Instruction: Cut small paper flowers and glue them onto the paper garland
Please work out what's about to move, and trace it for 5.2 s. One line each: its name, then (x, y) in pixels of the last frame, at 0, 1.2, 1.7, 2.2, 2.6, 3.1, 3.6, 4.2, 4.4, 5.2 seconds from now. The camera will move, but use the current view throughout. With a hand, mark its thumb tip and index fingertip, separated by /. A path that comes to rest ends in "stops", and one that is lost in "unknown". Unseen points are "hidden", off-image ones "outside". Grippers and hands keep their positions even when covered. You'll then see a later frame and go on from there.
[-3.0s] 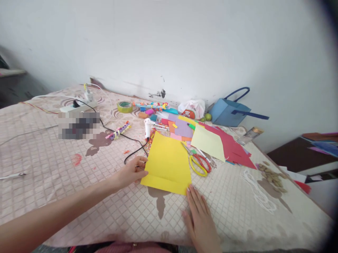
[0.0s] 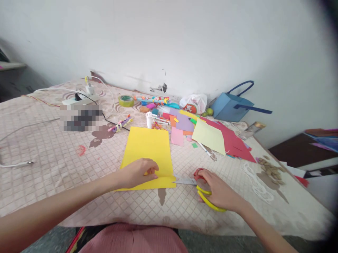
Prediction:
red and yellow scissors: (201, 187) (205, 192) (199, 192) (198, 192) (198, 192) (199, 194) (197, 193) (196, 193) (197, 194) (193, 194)
left hand: (158, 175)/(159, 173) (154, 179)/(155, 180) (152, 177)/(155, 178) (163, 186)/(178, 180) stops
right hand: (200, 199)/(196, 180) (205, 200)/(202, 186) (202, 200)/(197, 186) (203, 199)/(197, 186) (202, 199)/(198, 188) (203, 199)/(200, 190) (201, 198)/(197, 188) (201, 199)/(197, 189) (201, 200)/(199, 191) (199, 200)/(195, 189)

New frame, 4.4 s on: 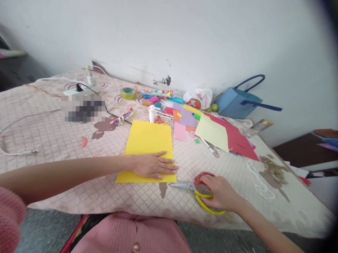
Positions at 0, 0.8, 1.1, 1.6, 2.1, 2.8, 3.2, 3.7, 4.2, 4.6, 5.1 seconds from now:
red and yellow scissors: (198, 189) (194, 189) (194, 190) (193, 190) (191, 191) (189, 192) (188, 191) (188, 191) (185, 192) (184, 193) (182, 192)
right hand: (202, 195)/(200, 186) (200, 195)/(196, 184) (200, 196)/(196, 186) (199, 196)/(196, 187) (197, 197)/(194, 187) (196, 197)/(192, 188) (194, 198)/(190, 187) (193, 198)/(189, 187) (191, 199)/(188, 188) (190, 199)/(186, 189) (186, 199)/(184, 189)

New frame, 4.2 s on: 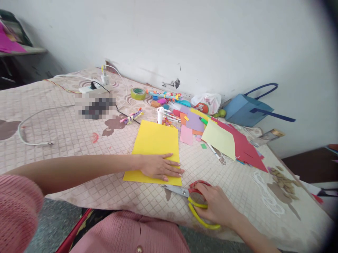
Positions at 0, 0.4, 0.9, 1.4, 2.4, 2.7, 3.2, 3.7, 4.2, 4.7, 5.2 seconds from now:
red and yellow scissors: (191, 197) (189, 198) (187, 197) (186, 197) (183, 198) (183, 199) (183, 197) (182, 196) (180, 197) (179, 197) (177, 197)
left hand: (169, 181)/(185, 178) (168, 182)/(185, 178) (168, 181)/(185, 179) (168, 181)/(185, 179) (169, 180)/(186, 177) (153, 179)/(171, 177) (146, 181)/(164, 180) (147, 182)/(163, 181) unknown
right hand: (196, 205)/(193, 193) (195, 205)/(191, 194) (191, 204)/(190, 194) (189, 205)/(189, 195) (187, 206)/(187, 196) (188, 206)/(186, 196) (186, 204)/(186, 195) (185, 204)/(184, 194) (184, 204)/(182, 194) (184, 204)/(182, 195) (182, 204)/(179, 194)

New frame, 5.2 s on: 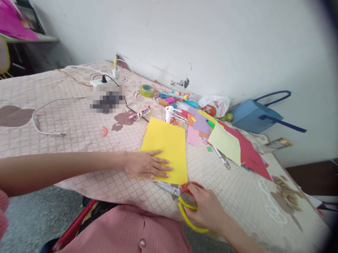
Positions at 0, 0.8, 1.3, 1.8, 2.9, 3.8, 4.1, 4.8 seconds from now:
left hand: (155, 179)/(172, 179) (153, 173)/(168, 172) unknown

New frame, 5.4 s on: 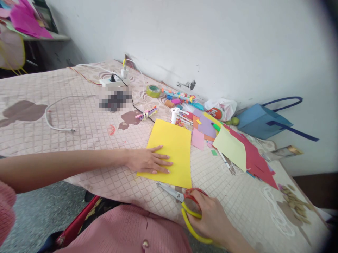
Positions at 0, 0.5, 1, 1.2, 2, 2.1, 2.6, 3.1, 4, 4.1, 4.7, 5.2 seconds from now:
red and yellow scissors: (185, 203) (185, 202) (180, 197) (180, 197) (179, 195) (178, 195) (177, 194) (178, 195) (174, 194) (174, 194) (171, 193) (169, 192)
right hand: (190, 209)/(188, 197) (190, 209)/(187, 196) (185, 204)/(183, 195) (185, 204)/(182, 195) (183, 202)/(181, 192) (183, 202)/(181, 193) (180, 201)/(179, 192) (181, 201)/(180, 192) (178, 200)/(177, 192) (179, 200)/(177, 192) (175, 199)/(175, 192) (173, 198)/(172, 191)

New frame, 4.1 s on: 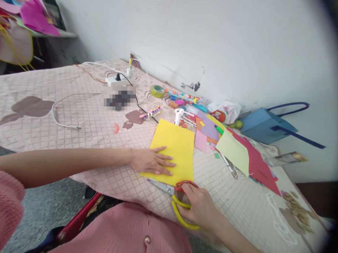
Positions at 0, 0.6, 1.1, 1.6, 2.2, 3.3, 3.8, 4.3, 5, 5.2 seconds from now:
yellow paper sheet: (172, 152) (172, 151) (171, 152) (171, 151) (170, 151) (178, 152) (187, 158) (218, 144) (222, 135) (224, 133)
red and yellow scissors: (176, 195) (174, 194) (171, 193) (168, 193) (168, 192) (197, 148) (209, 155) (242, 149) (214, 143) (215, 142)
yellow paper strip: hidden hidden hidden hidden hidden hidden hidden (176, 164) (177, 145) (177, 142)
left hand: (160, 175)/(175, 178) (160, 175)/(175, 178) (160, 175)/(175, 178) (160, 175)/(175, 178) (159, 175)/(176, 178) (169, 179)/(171, 174) (173, 185)/(178, 179) (193, 161)/(187, 159) (185, 138)/(179, 140) (185, 135)/(179, 139)
right hand: (181, 202)/(180, 194) (177, 201)/(178, 194) (175, 200)/(175, 192) (172, 199)/(173, 192) (171, 199)/(172, 190) (194, 150)/(198, 148) (202, 156)/(206, 154) (241, 146)/(240, 145) (213, 143)/(216, 142) (218, 141)/(216, 141)

